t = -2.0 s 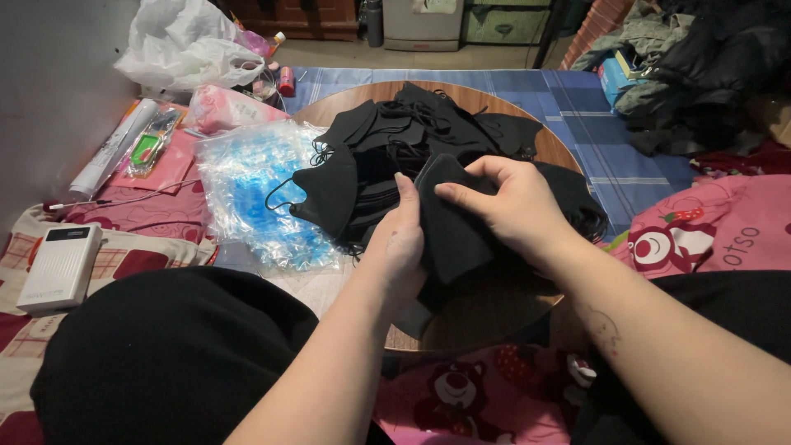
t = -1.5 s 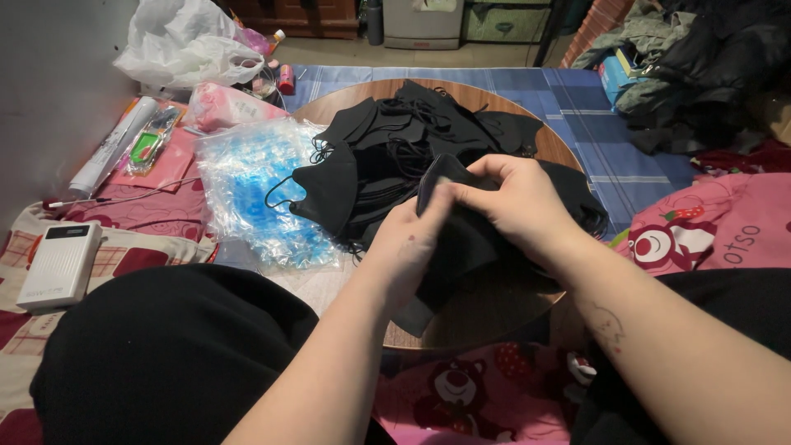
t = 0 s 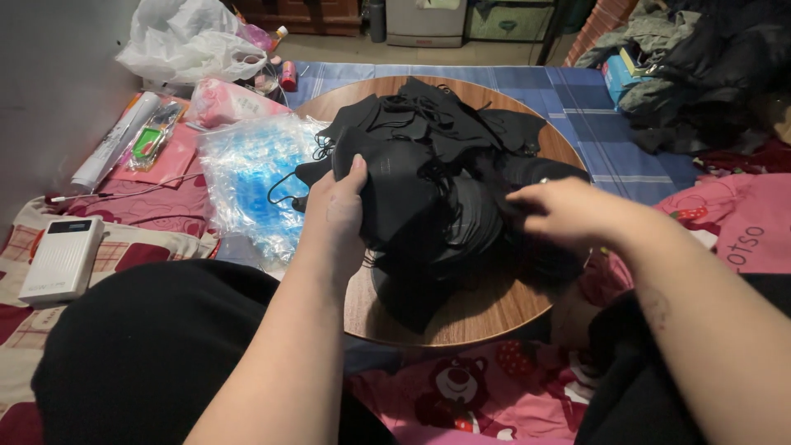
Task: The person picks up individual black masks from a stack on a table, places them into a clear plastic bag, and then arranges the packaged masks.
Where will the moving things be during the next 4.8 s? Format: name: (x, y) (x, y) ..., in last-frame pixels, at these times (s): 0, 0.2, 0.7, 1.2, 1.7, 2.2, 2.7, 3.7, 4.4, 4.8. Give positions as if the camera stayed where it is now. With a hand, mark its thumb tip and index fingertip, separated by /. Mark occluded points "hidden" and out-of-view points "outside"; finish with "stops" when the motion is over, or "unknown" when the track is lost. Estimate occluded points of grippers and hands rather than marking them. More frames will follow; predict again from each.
stack of black masks: (395, 198) (398, 199) (446, 211) (455, 212) (465, 223) (465, 230) (465, 228) (422, 213) (432, 226) (434, 227)
left hand: (364, 145)/(379, 160) (366, 149)/(381, 163) (433, 166)/(447, 187) (439, 169)/(450, 189) (432, 174)/(460, 193) (416, 167)/(461, 199) (457, 178)/(470, 203) (392, 170)/(402, 180) (406, 182)/(405, 191) (404, 191)/(415, 195)
right hand: (524, 227)/(511, 195) (527, 154)/(537, 158) (453, 174)/(456, 166) (483, 158)/(501, 149) (448, 191)/(457, 187) (447, 202)/(456, 200) (448, 194)/(462, 195) (512, 159)/(523, 158) (559, 196)/(607, 181) (565, 194)/(609, 178)

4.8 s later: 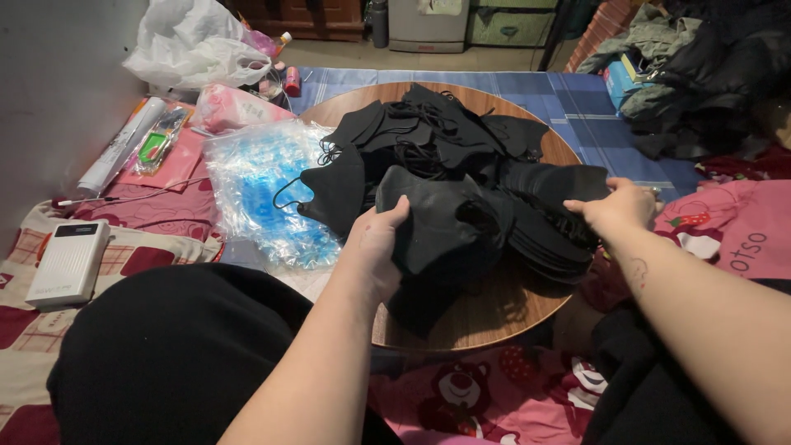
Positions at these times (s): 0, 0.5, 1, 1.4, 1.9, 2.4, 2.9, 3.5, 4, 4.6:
stack of black masks: (438, 230) (437, 225) (441, 232) (459, 229) (457, 228) (446, 217) (444, 214) (448, 224) stops
black mask: (562, 184) (564, 172) (456, 188) (461, 215) (459, 218) hidden hidden hidden hidden hidden
left hand: (408, 194)/(419, 199) (407, 193)/(418, 196) (431, 187)/(431, 193) (433, 170)/(459, 196) (398, 164)/(459, 198) (442, 178)/(446, 192) (438, 172)/(443, 185) (438, 185)/(438, 194) (426, 199)/(437, 201) (427, 201)/(437, 204)
right hand: (568, 198)/(612, 183) (587, 160)/(598, 161) (479, 169)/(482, 153) (453, 201)/(459, 183) (457, 201)/(463, 185) (462, 189)/(472, 178) (482, 190)/(480, 174) (554, 193)/(604, 189) (558, 193)/(607, 174) (578, 182)/(600, 193)

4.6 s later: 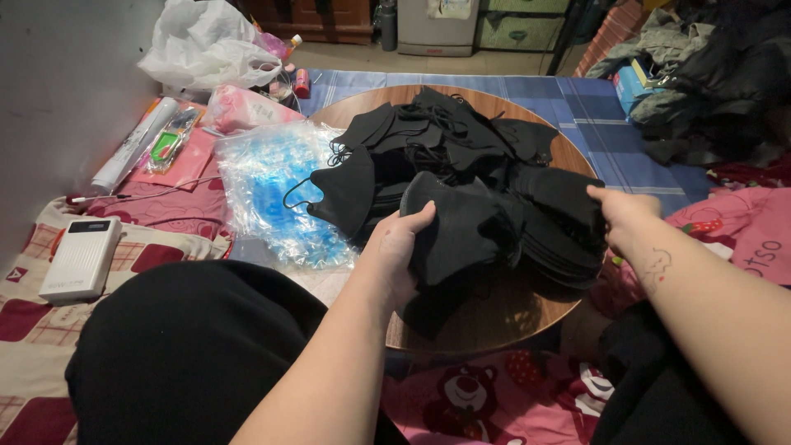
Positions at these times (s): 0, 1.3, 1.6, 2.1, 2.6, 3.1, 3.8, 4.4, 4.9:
black mask: (564, 198) (469, 226) (466, 224) (466, 226) hidden hidden hidden hidden hidden
left hand: (435, 203)/(445, 206) (429, 173)/(459, 199) (398, 176)/(458, 207) (408, 173)/(459, 207) (465, 191)/(465, 201) (452, 174)/(453, 189) (425, 189)/(434, 191) (427, 195)/(437, 197) (429, 196)/(438, 199)
right hand: (587, 187)/(609, 199) (464, 200)/(467, 190) (463, 197)/(468, 189) (461, 196)/(469, 192) (464, 193)/(484, 169) (489, 206)/(490, 192) (583, 189)/(626, 197) (573, 206)/(617, 186) (604, 200)/(609, 199)

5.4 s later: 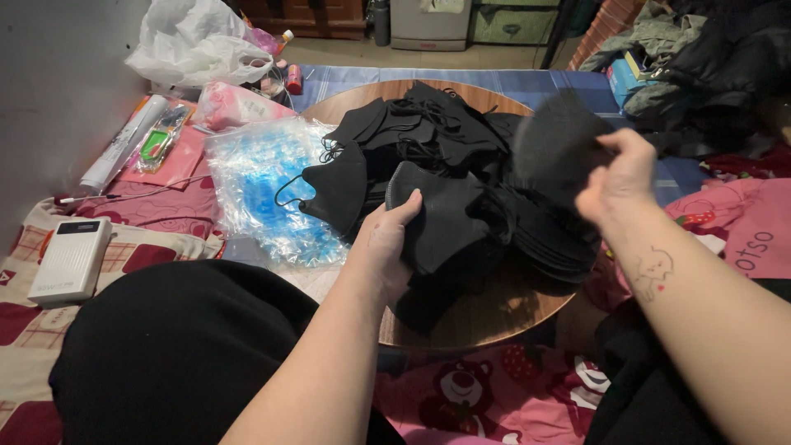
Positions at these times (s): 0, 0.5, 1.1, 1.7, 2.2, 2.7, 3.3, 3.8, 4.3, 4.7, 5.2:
stack of black masks: (442, 222) (443, 227) (448, 219) (452, 217) (461, 213) (463, 211) (466, 203) (463, 206) (464, 207) (462, 203) (461, 196)
clear plastic bag with blue print: (271, 190) (271, 190) (271, 190) (271, 190) (271, 190) (271, 190) (271, 190) (271, 190) (272, 186) (280, 162) (311, 154)
black mask: (559, 151) (448, 210) (448, 212) hidden hidden hidden hidden hidden hidden hidden hidden
left hand: (420, 190)/(428, 193) (418, 177)/(434, 187) (410, 163)/(441, 181) (441, 176)/(444, 190) (455, 173)/(452, 187) (454, 174)/(450, 190) (309, 173)/(303, 192) (268, 210)/(261, 208) (269, 197)/(261, 199) (324, 154)/(316, 122) (328, 125)/(322, 99)
right hand: (596, 140)/(600, 142) (475, 188)/(474, 182) (474, 192)/(474, 190) (467, 179)/(478, 156) (479, 188)/(482, 205) (474, 180)/(467, 163) (467, 184)/(465, 181) (466, 190)/(464, 187) (465, 190)/(464, 187) (464, 187)/(463, 185) (475, 186)/(466, 168)

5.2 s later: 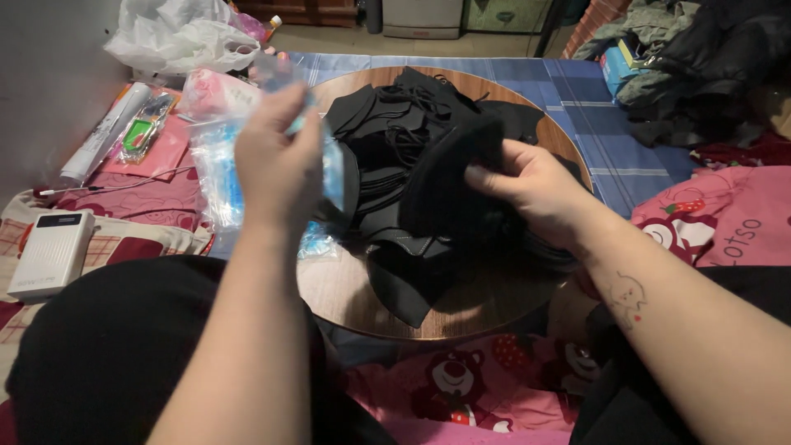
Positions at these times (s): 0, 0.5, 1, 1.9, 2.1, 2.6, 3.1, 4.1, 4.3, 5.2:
stack of black masks: (452, 185) (426, 219) (420, 238) (452, 203) (458, 187) (455, 176) (414, 252) (445, 225) (452, 233) (455, 242)
clear plastic bag with blue print: (294, 142) (369, 133) (382, 157) (401, 155) (414, 141) (418, 133) (370, 159) (386, 145) (383, 150) (418, 139)
left hand: (314, 112)/(308, 85) (410, 147)/(420, 160) (409, 167)/(418, 194) (265, 187)/(260, 203) (270, 190)/(264, 200) (329, 151)/(336, 155) (409, 138)/(376, 138) (397, 173)/(403, 161) (401, 174)/(403, 165) (432, 173)/(438, 150)
right hand: (466, 175)/(457, 157) (427, 214)/(415, 181) (425, 233)/(404, 202) (443, 194)/(443, 178) (456, 172)/(461, 160) (454, 178)/(457, 150) (405, 255)/(389, 224) (435, 214)/(433, 205) (439, 230)/(440, 227) (458, 236)/(445, 157)

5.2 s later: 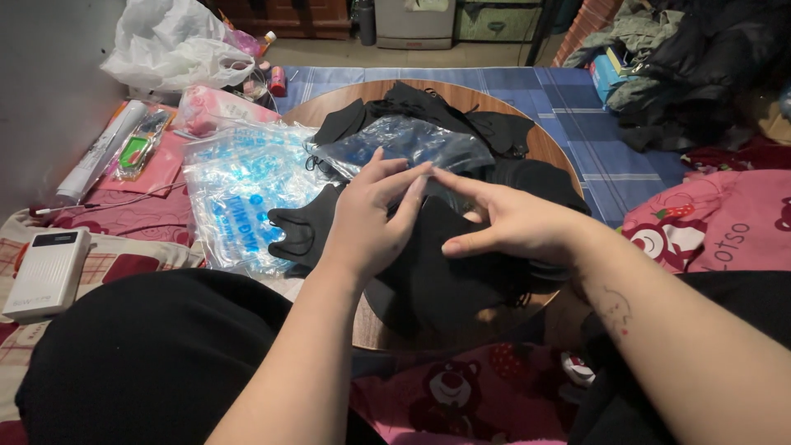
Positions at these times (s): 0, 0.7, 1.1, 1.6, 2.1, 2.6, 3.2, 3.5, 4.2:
stack of black masks: (447, 253) (463, 232) (464, 226) (473, 221) (481, 223) (481, 201) (455, 231) (450, 227) (413, 167)
clear plastic bag with blue print: (405, 156) (404, 154) (402, 158) (410, 159) (423, 167) (459, 176) (464, 216) (465, 222) (407, 158)
left hand: (421, 186)/(427, 164) (434, 178)/(447, 163) (437, 184)/(449, 169) (457, 188)/(463, 169) (486, 196)/(492, 175) (535, 227)/(538, 202) (418, 188)/(409, 205) (436, 199)/(432, 216) (397, 164)/(405, 161)
right hand: (449, 248)/(435, 169) (459, 179)/(448, 189) (466, 169)/(454, 184) (466, 174)/(457, 180) (463, 170)/(457, 173) (477, 170)/(486, 172) (454, 219)/(451, 189) (447, 224)/(444, 193) (482, 183)/(466, 200)

